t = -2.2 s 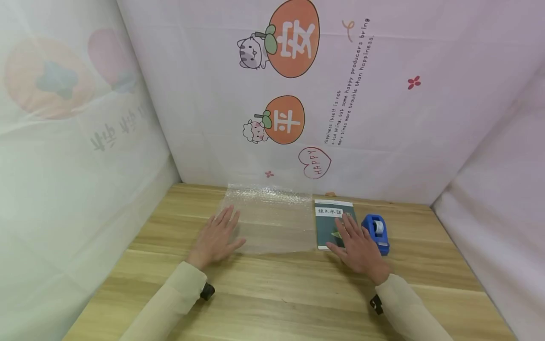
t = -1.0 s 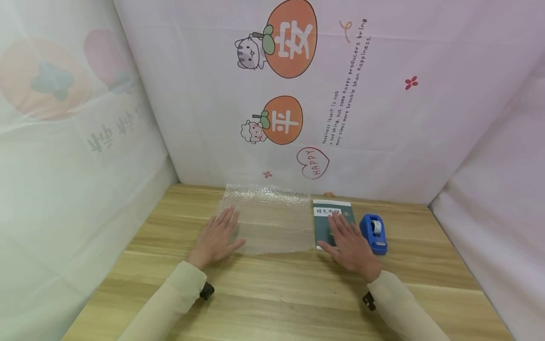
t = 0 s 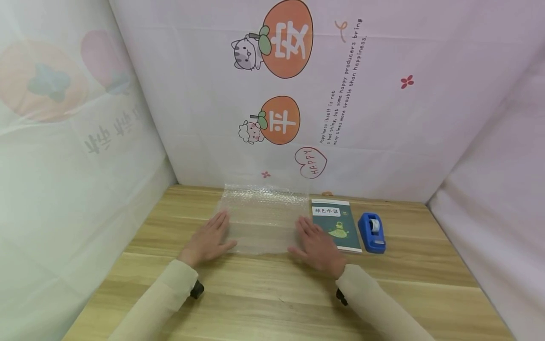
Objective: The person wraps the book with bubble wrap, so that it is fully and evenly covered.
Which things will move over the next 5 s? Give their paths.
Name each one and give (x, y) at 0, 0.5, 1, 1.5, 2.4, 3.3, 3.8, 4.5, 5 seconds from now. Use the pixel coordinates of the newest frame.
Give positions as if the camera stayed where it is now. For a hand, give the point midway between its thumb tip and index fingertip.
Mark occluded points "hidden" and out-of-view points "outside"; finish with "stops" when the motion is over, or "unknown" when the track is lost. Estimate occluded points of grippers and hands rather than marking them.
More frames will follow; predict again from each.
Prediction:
left hand: (237, 228) (234, 232) (234, 236) (235, 237) (240, 240) (237, 232) (235, 234) (240, 238) (245, 239)
right hand: (299, 235) (294, 240) (294, 242) (293, 241) (286, 240) (291, 238) (293, 237) (287, 237) (285, 239)

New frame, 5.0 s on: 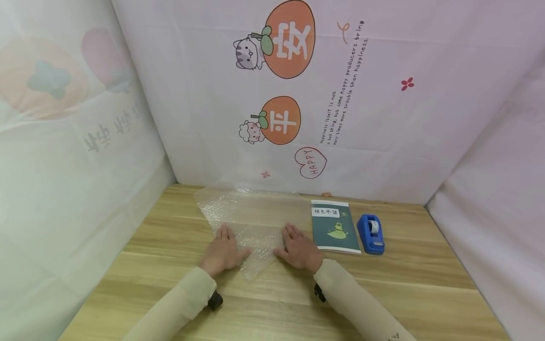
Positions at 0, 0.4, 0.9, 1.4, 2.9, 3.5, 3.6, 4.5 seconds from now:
left hand: (244, 239) (244, 236) (240, 234) (246, 228) (305, 211) (317, 216) (318, 219) (320, 223)
right hand: (284, 239) (284, 237) (283, 236) (292, 230) (356, 223) (354, 223) (357, 220) (354, 226)

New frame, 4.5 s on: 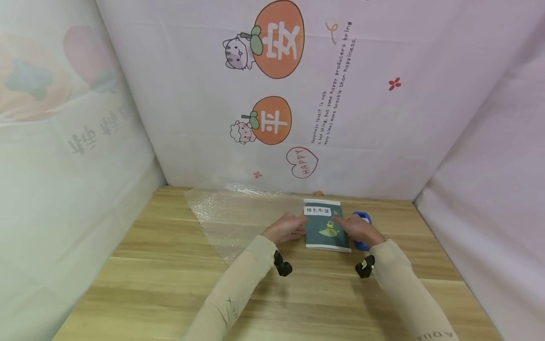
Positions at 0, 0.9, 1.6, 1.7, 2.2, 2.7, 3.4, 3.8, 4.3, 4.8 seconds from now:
green book: (326, 224) (328, 223) (327, 224) (327, 223) (327, 224) (327, 223) (331, 220) (329, 214) (318, 209) (300, 205)
left hand: (312, 222) (316, 225) (318, 227) (317, 226) (315, 226) (312, 225) (316, 225) (313, 221) (302, 215) (284, 213)
right hand: (345, 224) (346, 226) (348, 228) (348, 229) (348, 234) (353, 232) (355, 232) (351, 225) (340, 217) (322, 212)

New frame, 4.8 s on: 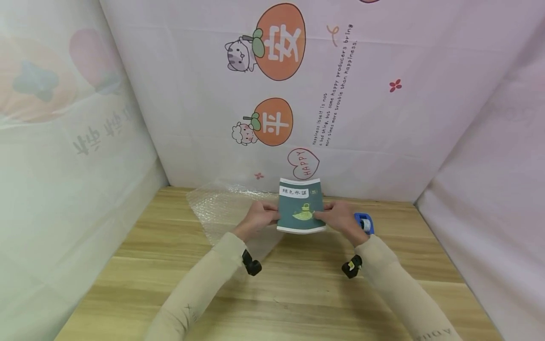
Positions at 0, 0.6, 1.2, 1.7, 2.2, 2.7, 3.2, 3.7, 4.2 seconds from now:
green book: (301, 206) (280, 207) (262, 208) (252, 209) (246, 211) stops
left hand: (286, 214) (266, 215) (247, 216) (237, 217) (231, 220) stops
right hand: (324, 213) (302, 217) (284, 215) (274, 216) (267, 218) stops

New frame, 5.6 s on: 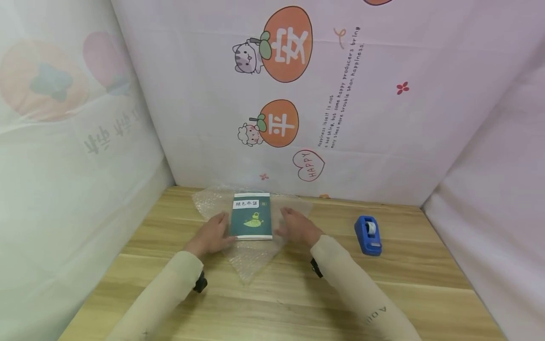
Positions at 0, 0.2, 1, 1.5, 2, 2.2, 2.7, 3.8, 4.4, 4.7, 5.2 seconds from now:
clear bubble wrap sheet: (250, 229) (250, 229) (250, 229) (251, 229) (260, 232) (264, 234) (276, 238) (288, 241) stops
green book: (251, 216) (251, 216) (251, 216) (252, 217) (261, 221) (265, 222) (276, 226) (288, 229) stops
left hand: (237, 226) (237, 230) (237, 236) (237, 237) (246, 240) (250, 241) (261, 246) (272, 249) (273, 248) (272, 246) (274, 240)
right hand: (284, 219) (285, 223) (283, 233) (285, 235) (294, 241) (299, 243) (310, 249) (328, 252) (351, 242) (364, 237) (360, 238)

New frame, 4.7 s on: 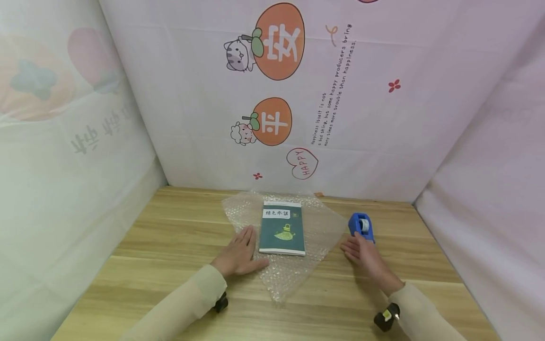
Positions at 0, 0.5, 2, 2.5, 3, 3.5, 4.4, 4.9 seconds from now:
clear bubble wrap sheet: (284, 240) (284, 240) (282, 239) (280, 239) (277, 239) (274, 240) stops
right hand: (357, 234) (354, 235) (328, 216) (323, 214) (318, 214) (305, 217) (294, 223) (289, 233)

